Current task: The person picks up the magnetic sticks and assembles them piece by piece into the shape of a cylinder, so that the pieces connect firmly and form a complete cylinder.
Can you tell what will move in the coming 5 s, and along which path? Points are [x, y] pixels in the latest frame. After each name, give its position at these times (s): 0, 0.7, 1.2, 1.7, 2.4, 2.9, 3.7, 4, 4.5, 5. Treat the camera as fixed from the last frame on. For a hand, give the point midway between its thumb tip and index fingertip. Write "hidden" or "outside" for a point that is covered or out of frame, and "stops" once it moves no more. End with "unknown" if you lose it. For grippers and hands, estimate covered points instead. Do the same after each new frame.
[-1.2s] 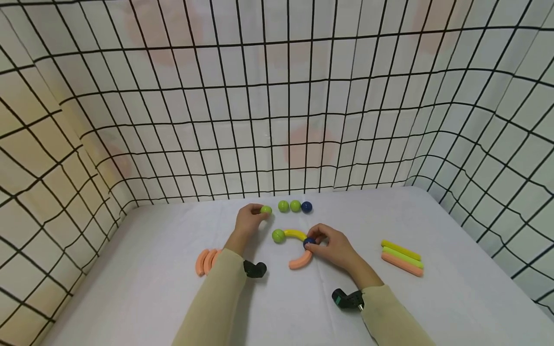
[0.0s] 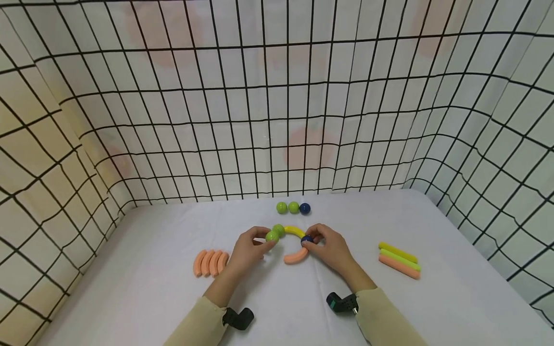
green magnetic ball: [272, 236] [275, 252] stops
left hand: [278, 236] [280, 252] [279, 253] [280, 253] [281, 253] [280, 253] [273, 241] [258, 240] [227, 239] [208, 247]
right hand: [309, 239] [309, 237] [301, 250] [300, 257] [300, 249] [306, 239] stops

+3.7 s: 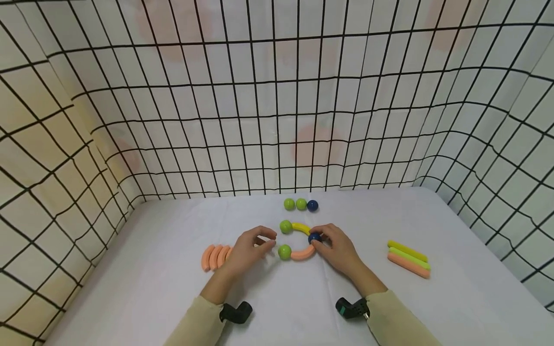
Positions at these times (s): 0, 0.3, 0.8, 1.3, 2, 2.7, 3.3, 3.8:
pink curved magnetic stick: [206, 257] [206, 257] [206, 257] [206, 257] [206, 258] [205, 256] [204, 251] [202, 235]
left hand: [280, 238] [266, 237] [235, 236] [216, 243] [216, 251] [217, 249] [215, 241] [210, 225]

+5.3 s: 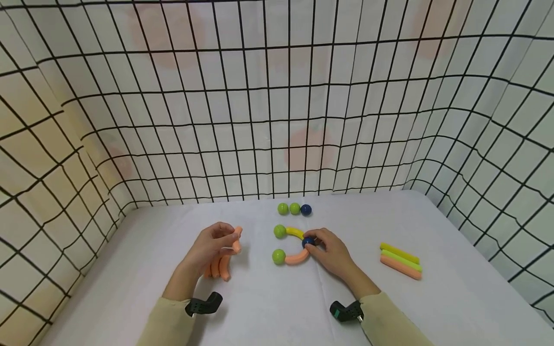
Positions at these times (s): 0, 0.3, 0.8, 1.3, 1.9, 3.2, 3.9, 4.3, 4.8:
pink curved magnetic stick: [236, 239] [251, 241] [262, 241] [268, 243] [270, 243] stops
left hand: [242, 233] [257, 233] [269, 234] [273, 236] [274, 236] stops
right hand: [309, 240] [309, 240] [308, 240] [309, 241] [308, 240] [288, 253] [285, 259] stops

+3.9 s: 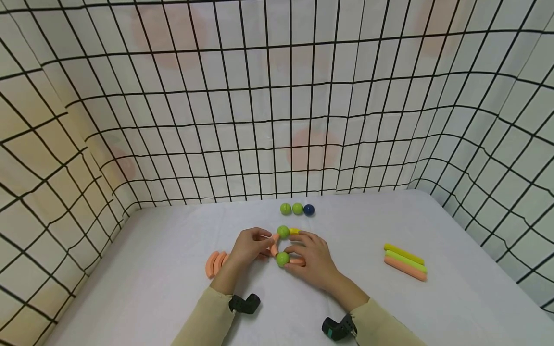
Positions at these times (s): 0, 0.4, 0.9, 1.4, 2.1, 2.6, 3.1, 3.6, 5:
pink curved magnetic stick: [274, 245] [275, 245] [276, 246] [276, 246] [277, 242] [277, 240] [278, 235] stops
yellow curved magnetic stick: [294, 231] [294, 231] [294, 231] [294, 231] [294, 231] [299, 231] [302, 231] [303, 231] [307, 233]
left hand: [277, 238] [278, 238] [278, 240] [278, 239] [291, 250] [291, 257] [288, 250] stops
right hand: [287, 259] [287, 260] [288, 259] [305, 240] [311, 241] [311, 241] [311, 242] [311, 244] [367, 224]

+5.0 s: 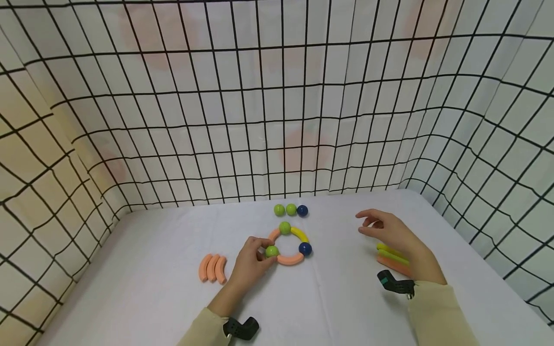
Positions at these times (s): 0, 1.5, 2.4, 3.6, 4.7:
yellow straight magnetic stick: [391, 251] [394, 248] [392, 239] [382, 221] [341, 219]
right hand: [360, 224] [384, 238] [384, 234] [380, 212] [341, 214]

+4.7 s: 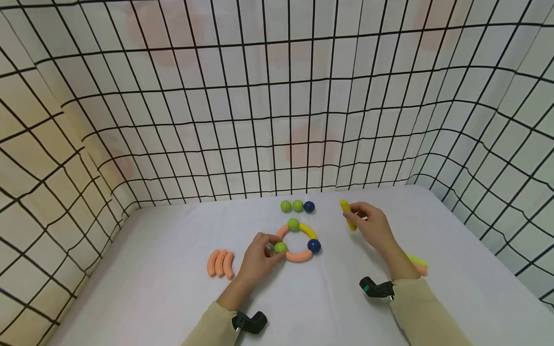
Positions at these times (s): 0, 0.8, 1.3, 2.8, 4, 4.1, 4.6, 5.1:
yellow straight magnetic stick: [348, 215] [305, 207] [295, 205] stops
right hand: [348, 210] [308, 204] [296, 201] [296, 204] [340, 205] [345, 205] [373, 208] [392, 218]

